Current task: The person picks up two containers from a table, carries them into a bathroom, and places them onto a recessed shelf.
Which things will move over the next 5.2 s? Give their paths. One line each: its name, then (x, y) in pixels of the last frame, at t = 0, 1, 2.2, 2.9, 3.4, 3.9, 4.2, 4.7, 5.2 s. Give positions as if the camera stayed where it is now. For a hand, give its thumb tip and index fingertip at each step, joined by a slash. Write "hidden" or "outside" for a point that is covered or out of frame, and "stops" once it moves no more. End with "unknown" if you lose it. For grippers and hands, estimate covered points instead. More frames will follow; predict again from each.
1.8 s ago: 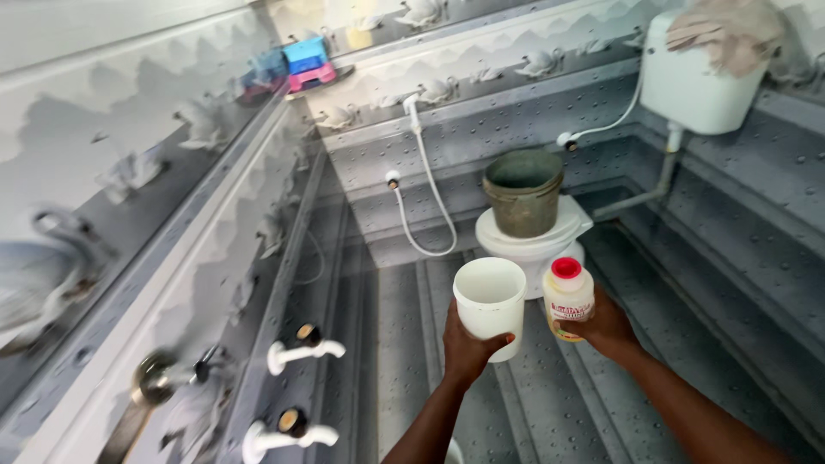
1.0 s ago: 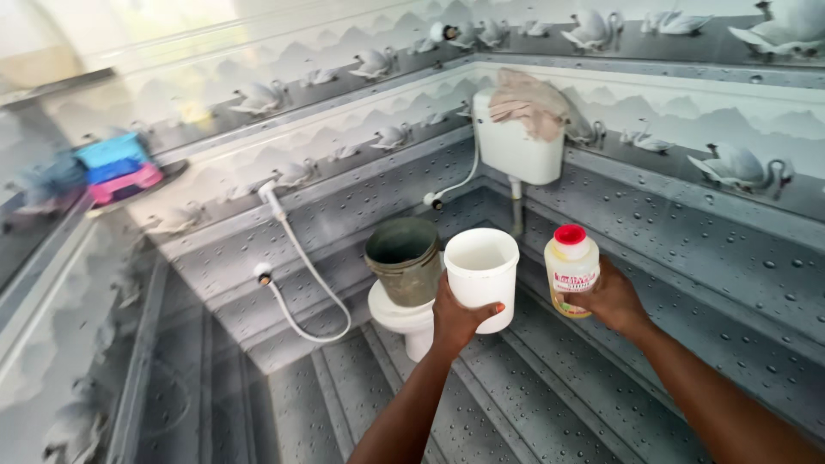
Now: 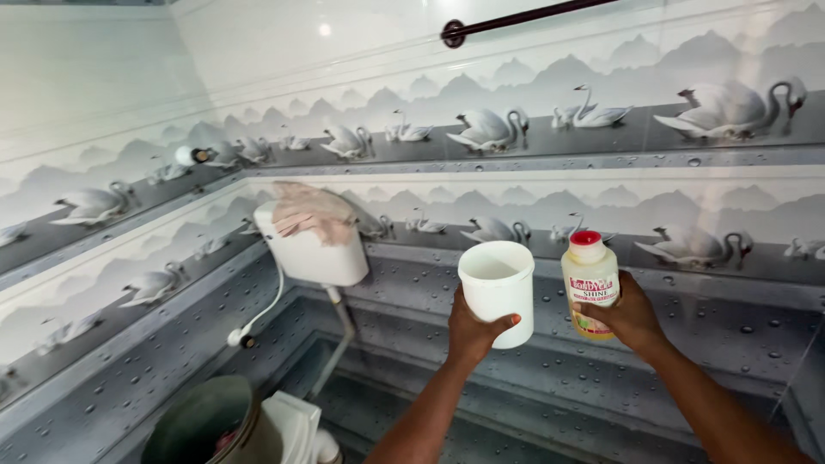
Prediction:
white plastic tub: (498, 293) (561, 92) outside outside outside outside outside outside outside
yellow cleaner bottle with red cap: (590, 286) (638, 86) outside outside outside stops
left hand: (521, 317)/(476, 276) (559, 98)/(537, 76) outside outside outside outside outside outside outside
right hand: (576, 307)/(597, 279) (618, 108)/(647, 80) outside outside outside outside outside outside outside

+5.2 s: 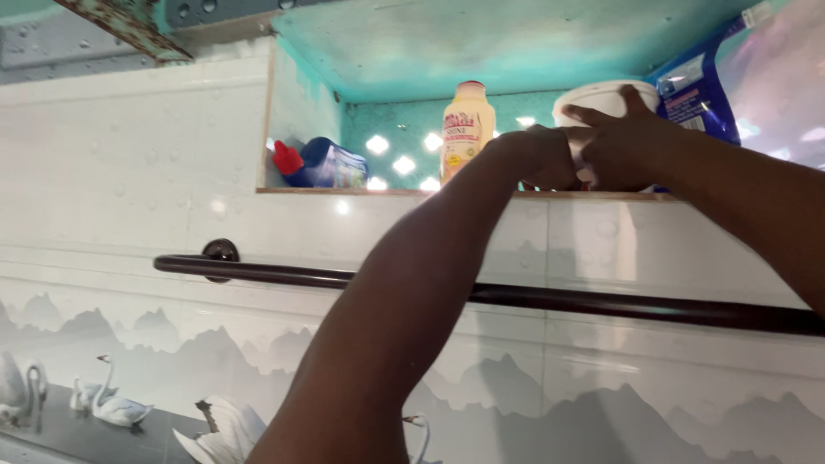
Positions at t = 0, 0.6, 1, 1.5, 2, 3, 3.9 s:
white plastic tub: (606, 131) (630, 138) (619, 143) (613, 142) stops
yellow cleaner bottle with red cap: (467, 134) (467, 134) (467, 134) (467, 134) (467, 134) (483, 138) (543, 130)
left hand: (585, 192)/(554, 184) (580, 201)/(557, 193) (583, 198)/(568, 183) (577, 203)/(588, 171) (538, 153)/(527, 146) (518, 86)/(492, 113) (530, 126)/(504, 131)
right hand: (591, 198)/(572, 181) (614, 186)/(587, 185) (610, 170)/(587, 168) (608, 196)/(599, 175) (590, 165)/(591, 159) (462, 177)/(471, 157) (555, 173)/(548, 168)

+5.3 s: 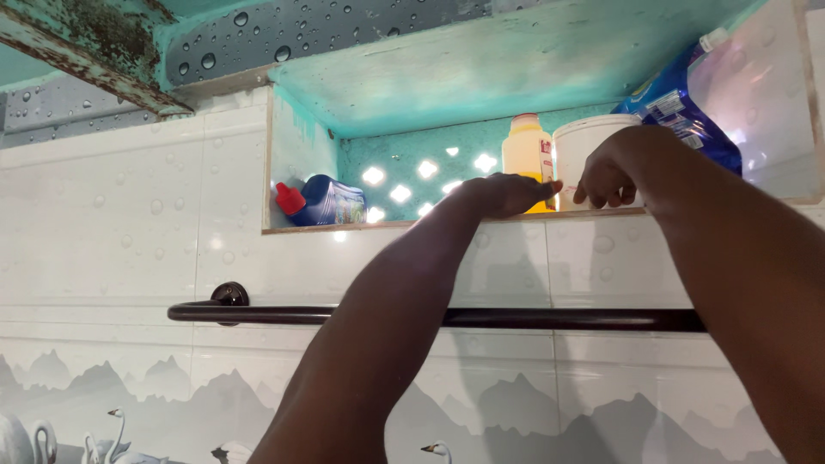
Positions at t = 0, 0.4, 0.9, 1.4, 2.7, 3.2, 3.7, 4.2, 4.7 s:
left hand: (560, 185)/(544, 194) (556, 207)/(534, 201) (546, 212)/(531, 210) (520, 200)/(505, 198) outside/(38, 376) unknown
right hand: (601, 207)/(578, 202) (551, 196)/(532, 192) (559, 204)/(555, 209) (534, 208)/(536, 206) outside/(59, 359) unknown

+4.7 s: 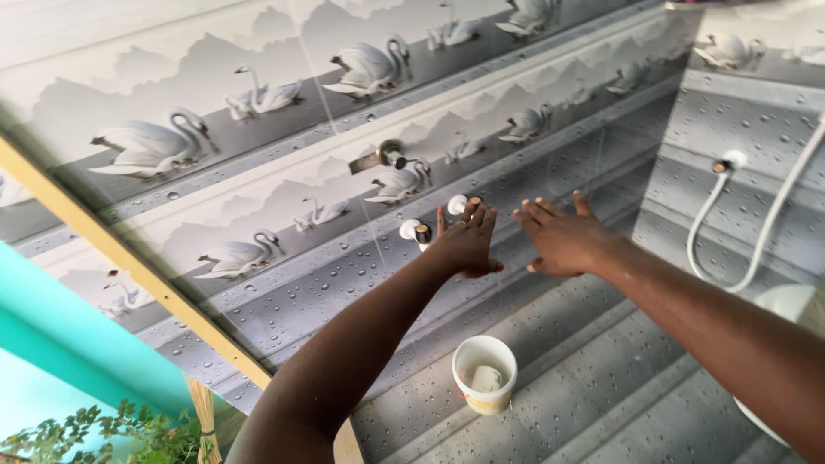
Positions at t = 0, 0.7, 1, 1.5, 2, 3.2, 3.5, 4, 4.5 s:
left hand: (502, 269)/(491, 209) (413, 244)/(400, 199) (378, 240)/(358, 202) (297, 239)/(284, 202) (255, 229)/(259, 201) (263, 220)/(275, 199) (256, 242)/(269, 222) (199, 321)/(211, 297) (134, 419)/(144, 368)
right hand: (533, 269)/(520, 212) (436, 220)/(425, 183) (396, 224)/(379, 188) (320, 220)/(305, 176) (306, 216)/(302, 177) (319, 214)/(311, 186) (306, 278)/(302, 241) (236, 359)/(240, 314) (171, 448)/(183, 397)

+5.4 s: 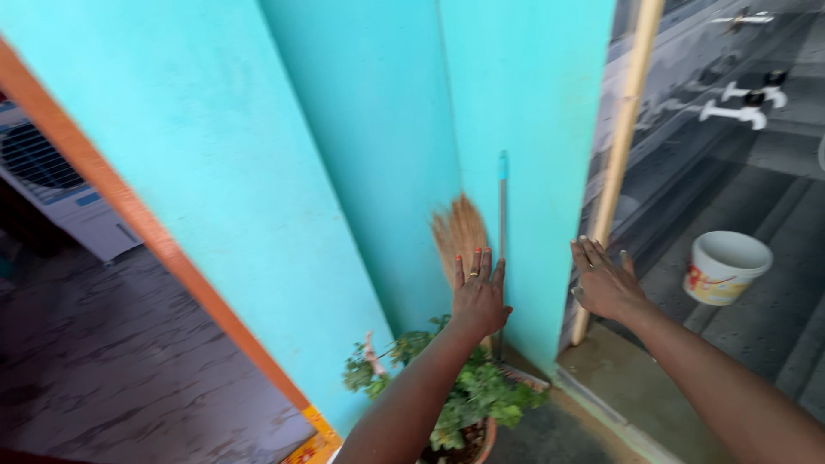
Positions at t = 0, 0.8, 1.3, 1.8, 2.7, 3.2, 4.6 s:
left hand: (509, 310)/(498, 258) (395, 387)/(375, 332) (328, 410)/(311, 353) (163, 444)/(147, 387) (150, 355)/(129, 322) (126, 315)/(107, 288) (56, 264)/(27, 254)
right hand: (578, 288)/(576, 240) (461, 366)/(453, 314) (400, 379)/(392, 325) (228, 413)/(217, 365) (172, 322)/(157, 290) (154, 295)/(148, 266) (81, 234)/(68, 215)

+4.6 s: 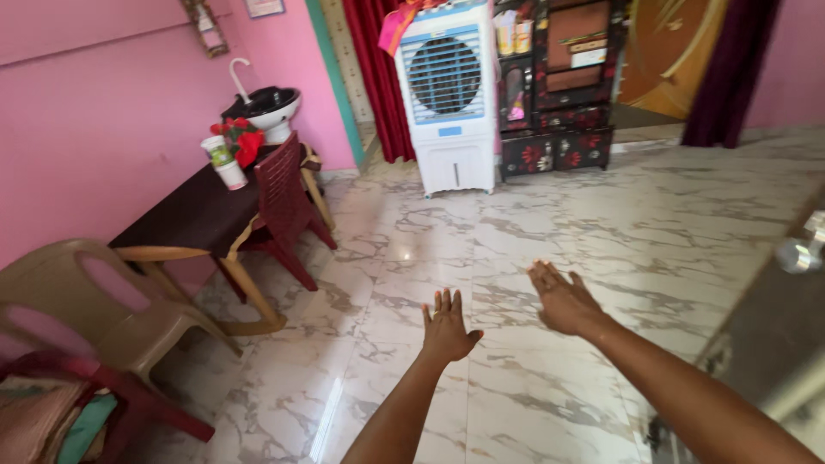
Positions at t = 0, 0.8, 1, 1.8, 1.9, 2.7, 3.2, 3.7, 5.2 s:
open tub with green label: (218, 152) (218, 152) (218, 152) (218, 152) (218, 152) (218, 152) (218, 152) (220, 150) (202, 187)
left hand: (482, 333)/(454, 291) (329, 288)/(304, 264) (294, 273)/(270, 251) (275, 206)/(254, 194) (268, 206)/(245, 194) (221, 175)/(204, 165) (211, 172)/(193, 165) (196, 181)/(180, 177) (210, 179)/(190, 173)
right hand: (542, 314)/(533, 267) (368, 259)/(357, 228) (331, 247)/(321, 219) (299, 180)/(290, 159) (290, 179)/(281, 159) (250, 162)/(241, 146) (225, 151)/(216, 135) (217, 151)/(219, 142) (212, 169)/(206, 163)

